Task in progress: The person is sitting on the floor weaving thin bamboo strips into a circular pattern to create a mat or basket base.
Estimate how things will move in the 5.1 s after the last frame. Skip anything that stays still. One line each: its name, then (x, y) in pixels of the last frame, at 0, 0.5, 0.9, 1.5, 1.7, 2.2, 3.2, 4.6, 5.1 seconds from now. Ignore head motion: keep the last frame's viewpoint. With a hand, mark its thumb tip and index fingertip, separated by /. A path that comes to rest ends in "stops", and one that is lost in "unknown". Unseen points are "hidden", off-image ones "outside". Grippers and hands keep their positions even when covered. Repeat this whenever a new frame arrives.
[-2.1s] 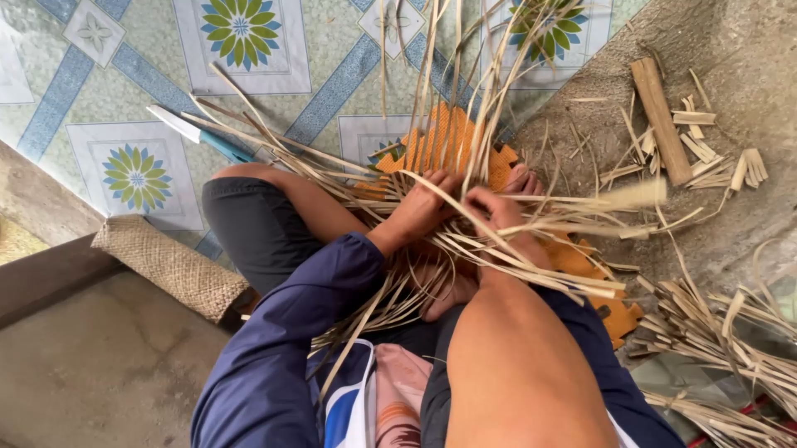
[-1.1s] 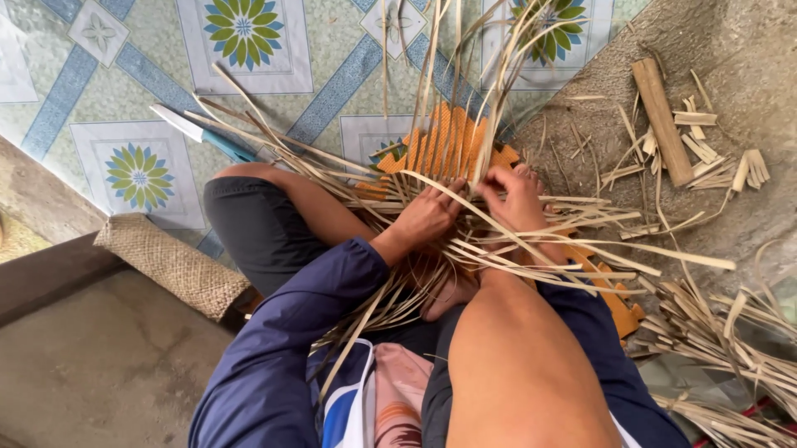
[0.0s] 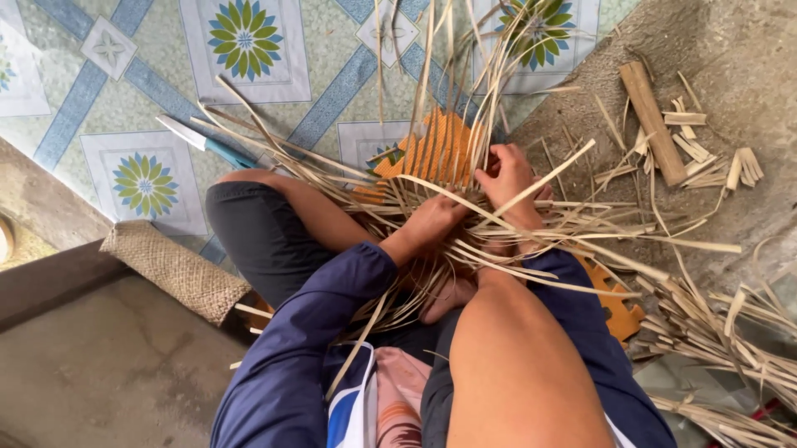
left hand: (466, 213)/(468, 207) (465, 200)/(466, 189) (462, 194)/(465, 181) (462, 198)/(459, 194) (460, 198)/(463, 195) (462, 196)/(465, 184) (469, 194)/(466, 188) (472, 238)/(474, 231) (472, 238)/(477, 229)
right hand: (477, 173)/(490, 153) (470, 183)/(477, 189) (475, 193)/(465, 187) (464, 194)/(471, 186) (467, 187)/(472, 182) (474, 194)/(475, 191) (474, 195)/(471, 178) (461, 193)/(467, 187) (476, 188)/(471, 187)

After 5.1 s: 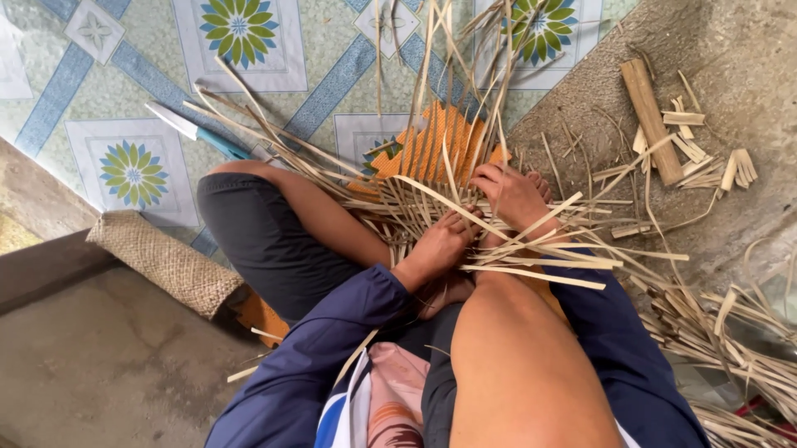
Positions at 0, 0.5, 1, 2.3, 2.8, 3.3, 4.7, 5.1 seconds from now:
left hand: (476, 234)/(481, 225) (476, 238)/(480, 227) (478, 238)/(482, 229) (481, 237)/(488, 228) (458, 265)/(464, 258) (400, 170)/(390, 172) (471, 211)/(481, 186) (470, 257)/(486, 218)
right hand: (482, 184)/(476, 183) (467, 174)/(454, 175) (443, 172)/(440, 173) (403, 166)/(406, 184) (416, 230)/(401, 188) (413, 231)/(402, 187) (426, 220)/(402, 199) (498, 241)/(474, 220)

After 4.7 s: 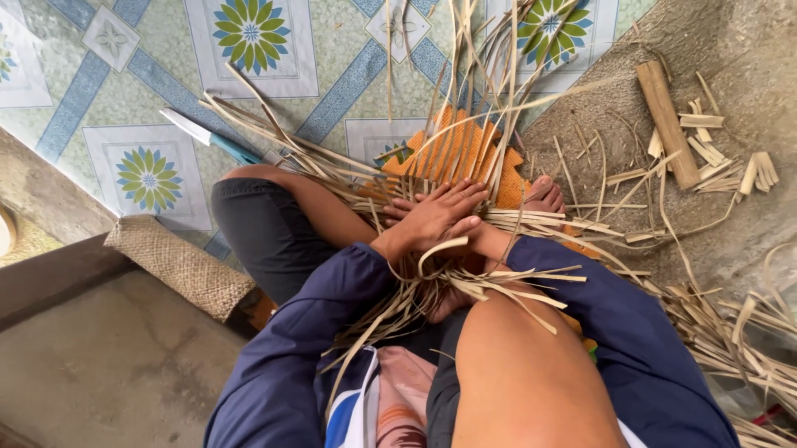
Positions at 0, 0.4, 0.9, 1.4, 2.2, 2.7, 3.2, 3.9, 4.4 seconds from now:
left hand: (475, 218)/(485, 193) (475, 264)/(491, 225) (475, 275)/(465, 261) (473, 231)/(479, 218) (481, 197)/(479, 185) (470, 177)/(474, 172) (472, 181)/(475, 182) (492, 220)/(492, 217) (501, 221)/(501, 210)
right hand: (431, 227)/(407, 205) (503, 248)/(479, 227) (503, 200)/(489, 183) (537, 196)/(524, 159) (497, 193)/(496, 171) (506, 201)/(512, 189) (493, 216)/(511, 205) (518, 215)/(523, 212) (521, 220)/(525, 209)

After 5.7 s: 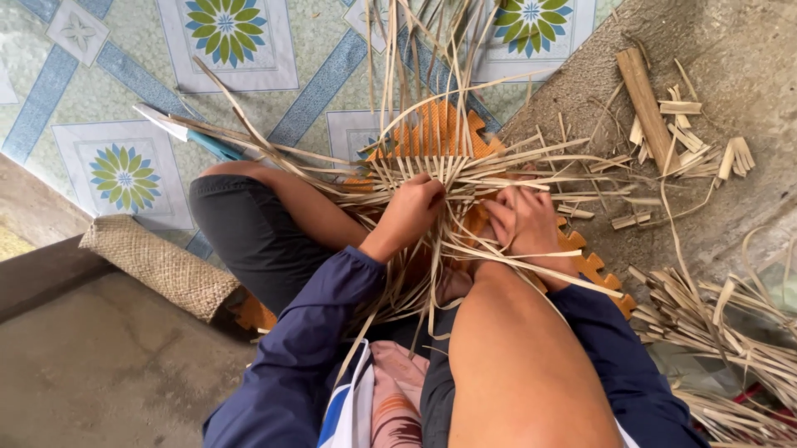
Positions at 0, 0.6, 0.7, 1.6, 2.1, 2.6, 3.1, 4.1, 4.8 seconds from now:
left hand: (440, 202)/(439, 198) (439, 194)/(437, 190) (415, 176)/(421, 182) (475, 170)/(470, 160) (477, 167)/(463, 161) (463, 167)/(468, 143) (460, 162)/(465, 152) (487, 205)/(485, 163) (443, 192)/(447, 183)
right hand: (491, 216)/(490, 207) (483, 216)/(479, 207) (482, 214)/(478, 207) (475, 221)/(481, 214) (482, 215)/(483, 211) (482, 181)/(501, 146) (485, 209)/(491, 194) (569, 152)/(593, 136) (467, 168)/(474, 168)

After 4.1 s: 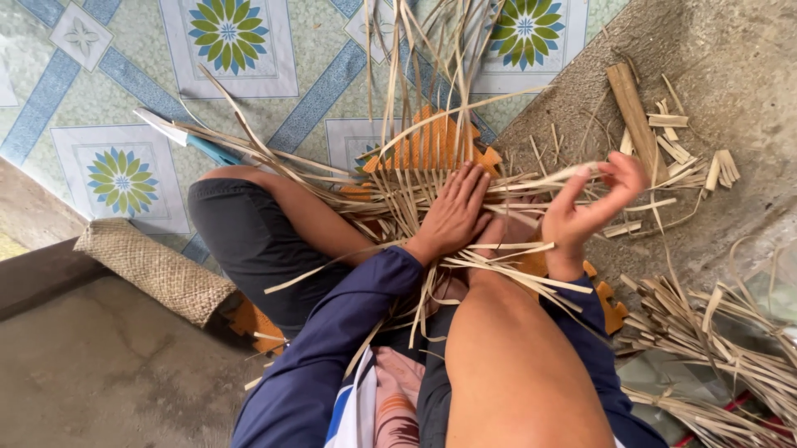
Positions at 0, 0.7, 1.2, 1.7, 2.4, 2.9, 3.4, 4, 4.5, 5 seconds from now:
partly woven bamboo mat: (426, 204) (423, 208) (428, 215) (414, 218) (422, 209) stops
tied bundle of bamboo strips: (732, 310) (732, 310) (732, 310) (732, 310) (785, 345) outside outside stops
long single bamboo strip: hidden hidden hidden hidden hidden (678, 263) (611, 220) (523, 164) (535, 156) (534, 181)
left hand: (488, 213)/(487, 172) (446, 200)/(450, 191) (431, 210)/(432, 180) (400, 203)/(384, 178) (548, 218)/(565, 199) (560, 194)/(576, 198) (224, 4)/outside (453, 211)/(454, 227) (353, 191)/(353, 191) (316, 214)/(302, 223)
right hand: (571, 164)/(595, 149) (469, 177)/(476, 176) (447, 188)/(445, 176) (464, 195)/(464, 179) (761, 327)/(757, 330) (752, 346)/(755, 347) (770, 249)/outside (605, 117)/(601, 119) (749, 121)/(747, 124) (780, 142)/(777, 142)

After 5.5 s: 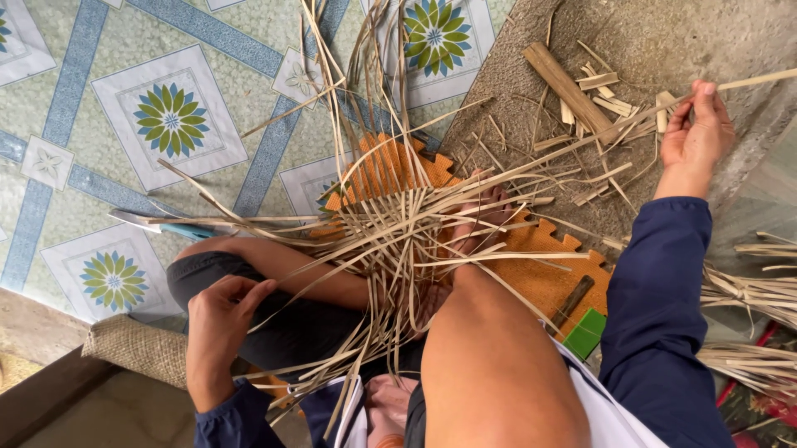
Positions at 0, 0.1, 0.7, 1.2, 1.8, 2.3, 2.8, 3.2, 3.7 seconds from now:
teal-handled knife: (161, 225) (161, 225) (161, 225) (161, 225) (161, 225) (161, 225) (161, 225) (161, 225) (131, 221)
long single bamboo strip: (479, 189) (481, 189) (418, 195) (348, 168) (428, 147) (457, 146) (460, 152) (454, 146) (463, 147)
left hand: (269, 284)/(260, 292) (266, 287)/(259, 291) (248, 267)/(239, 257) (140, 347)/(137, 351) (230, 362)/(219, 350) (238, 362)/(225, 349) (158, 343)/(145, 317) (133, 289)/(108, 293) (150, 243)/(156, 243)
right hand: (712, 84)/(713, 83) (715, 83)/(717, 81) (565, 90)/(597, 45) (351, 180)/(337, 177) (425, 135)/(430, 138) (469, 128)/(461, 147) (463, 134)/(461, 152) (457, 131)/(455, 149) (452, 137)/(449, 152)

